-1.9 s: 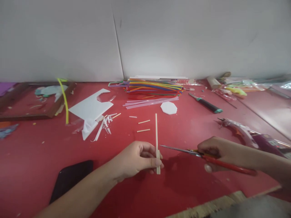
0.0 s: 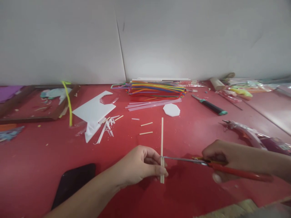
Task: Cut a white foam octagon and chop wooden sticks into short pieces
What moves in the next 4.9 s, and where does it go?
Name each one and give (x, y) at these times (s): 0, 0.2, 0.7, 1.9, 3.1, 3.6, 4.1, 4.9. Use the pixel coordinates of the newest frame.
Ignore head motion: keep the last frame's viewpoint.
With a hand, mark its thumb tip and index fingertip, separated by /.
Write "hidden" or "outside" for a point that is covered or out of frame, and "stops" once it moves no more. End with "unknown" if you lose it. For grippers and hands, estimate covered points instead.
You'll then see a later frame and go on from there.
red and yellow handled scissors: (207, 162) (206, 163) (200, 137) (176, 138) (172, 148) stops
long wooden stick: (162, 150) (161, 150) (166, 110) (156, 118) (178, 137) (176, 137) (179, 138) (174, 135)
short wooden stick piece: (164, 170) (163, 170) (158, 152) (153, 141) stops
left hand: (172, 174)/(165, 170) (172, 173)/(164, 170) (163, 153)/(160, 153) (148, 135)/(145, 136) (155, 149)/(159, 149) (154, 148)/(158, 150) stops
right hand: (210, 182)/(221, 170) (212, 184)/(219, 172) (197, 149)/(208, 146) (175, 149)/(177, 140) (179, 156)/(178, 151) (178, 153)/(176, 148) (177, 154)/(172, 145) (177, 153)/(173, 146)

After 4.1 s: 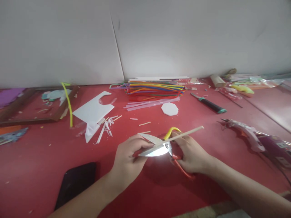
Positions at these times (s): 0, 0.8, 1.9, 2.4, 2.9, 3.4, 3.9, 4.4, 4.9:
red and yellow handled scissors: (169, 147) (168, 146) (169, 147) (169, 146) (169, 147) (169, 145) (168, 146) (172, 135) (175, 129)
long wooden stick: (174, 139) (169, 135) (171, 134) (174, 134) (171, 134) (171, 134) (170, 134) (135, 117) (152, 124)
left hand: (148, 148)/(155, 149) (150, 147)/(154, 151) (149, 148)/(155, 151) (149, 148)/(157, 149) (148, 147)/(157, 147) (147, 150)/(156, 150) (148, 149)/(156, 154) (138, 131)/(142, 138) (143, 136)/(146, 141)
right hand: (173, 153)/(168, 145) (174, 152)/(170, 145) (175, 155)/(174, 149) (175, 151)/(171, 143) (175, 154)/(173, 147) (175, 153)/(171, 144) (174, 154)/(171, 145) (171, 145)/(173, 135) (180, 132)/(183, 135)

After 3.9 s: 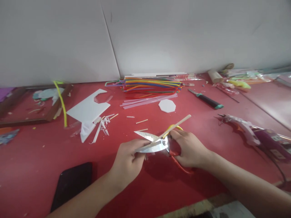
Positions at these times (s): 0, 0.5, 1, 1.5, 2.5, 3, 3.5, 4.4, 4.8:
red and yellow handled scissors: (165, 144) (169, 133) (172, 126) (174, 125) stops
long wooden stick: (167, 131) (131, 115) (149, 122) (158, 146) (159, 150) (178, 141) (190, 120) (160, 144) (159, 143)
short wooden stick piece: hidden hidden hidden hidden hidden (157, 148) (151, 144) (158, 147) (158, 146)
left hand: (144, 148)/(153, 152) (134, 129)/(139, 137) (140, 135)/(143, 139) (152, 149)/(151, 155) (146, 156)/(151, 161) (158, 149)/(160, 149) (153, 139)/(150, 138) (156, 149)/(158, 147) (156, 148)/(159, 147)
right hand: (172, 151)/(169, 142) (168, 142)/(170, 132) (177, 129)/(181, 132) (165, 149)/(158, 148) (165, 154)/(163, 158) (172, 139)/(174, 128) (177, 128)/(172, 129) (158, 146)/(158, 151) (160, 147)/(158, 152)

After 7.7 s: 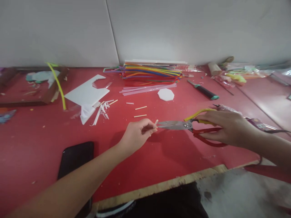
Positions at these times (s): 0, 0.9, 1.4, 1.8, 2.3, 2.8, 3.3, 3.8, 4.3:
red and yellow handled scissors: (189, 125) (185, 127) (184, 127) (190, 130) (190, 134) (180, 120) (170, 106) (165, 113) (164, 115)
long wooden stick: (156, 124) (155, 125) (155, 125) (157, 127) (155, 133) (148, 107) (143, 85) (137, 102) (141, 105)
short wooden stick piece: (155, 128) hidden hidden (156, 137) (154, 143) (152, 128) (146, 128) stops
left hand: (155, 130)/(154, 131) (154, 130)/(154, 132) (154, 129)/(154, 132) (161, 136)/(156, 137) (162, 142)/(154, 141) (151, 130)/(151, 132) (150, 126)/(149, 126) (135, 109)/(134, 107) (137, 112)/(137, 114)
right hand: (199, 129)/(195, 119) (196, 128)/(191, 122) (195, 128)/(190, 124) (197, 133)/(198, 133) (194, 139)/(194, 139) unknown

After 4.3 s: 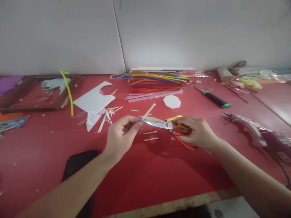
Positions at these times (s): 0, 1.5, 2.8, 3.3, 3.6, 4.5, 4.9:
red and yellow handled scissors: (170, 125) (168, 137) stops
long wooden stick: (146, 114) (160, 134) (160, 135) (161, 138) (161, 135) stops
left hand: (142, 123)/(142, 124) (148, 138)/(154, 139) (154, 140)/(157, 139) (151, 143)/(157, 143) (151, 141)/(156, 142) stops
right hand: (175, 133)/(175, 128) (170, 144)/(168, 136) (171, 144)/(169, 135) (175, 145)/(176, 140) stops

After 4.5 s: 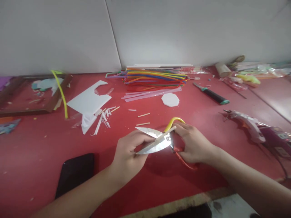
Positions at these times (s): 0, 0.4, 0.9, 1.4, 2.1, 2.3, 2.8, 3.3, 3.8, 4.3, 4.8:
red and yellow handled scissors: (169, 139) (168, 138) (168, 139) (168, 138) (169, 138) (169, 138) (168, 137) (169, 137) (168, 138) (170, 137) (174, 126)
long wooden stick: (161, 136) (160, 135) (161, 136) (161, 133) (161, 135) (161, 135) (160, 133) (161, 134) (161, 135) (163, 135) (151, 125)
left hand: (151, 143)/(157, 145) (149, 142)/(155, 143) (149, 141)/(156, 144) (148, 140)/(156, 141) (149, 144)/(158, 153) (149, 144)/(161, 150) (149, 142)/(159, 148) (151, 142)/(160, 148) (150, 144)/(160, 151) (153, 142)/(156, 152) (148, 131)/(151, 141)
right hand: (176, 146)/(174, 139) (176, 145)/(175, 140) (175, 145)/(169, 136) (174, 146)/(172, 138) (176, 143)/(174, 137) (177, 144)/(176, 137) (173, 144)/(173, 136) (169, 145)/(173, 137) (173, 144)/(173, 138) (170, 142)/(170, 130) (172, 135)/(175, 123)

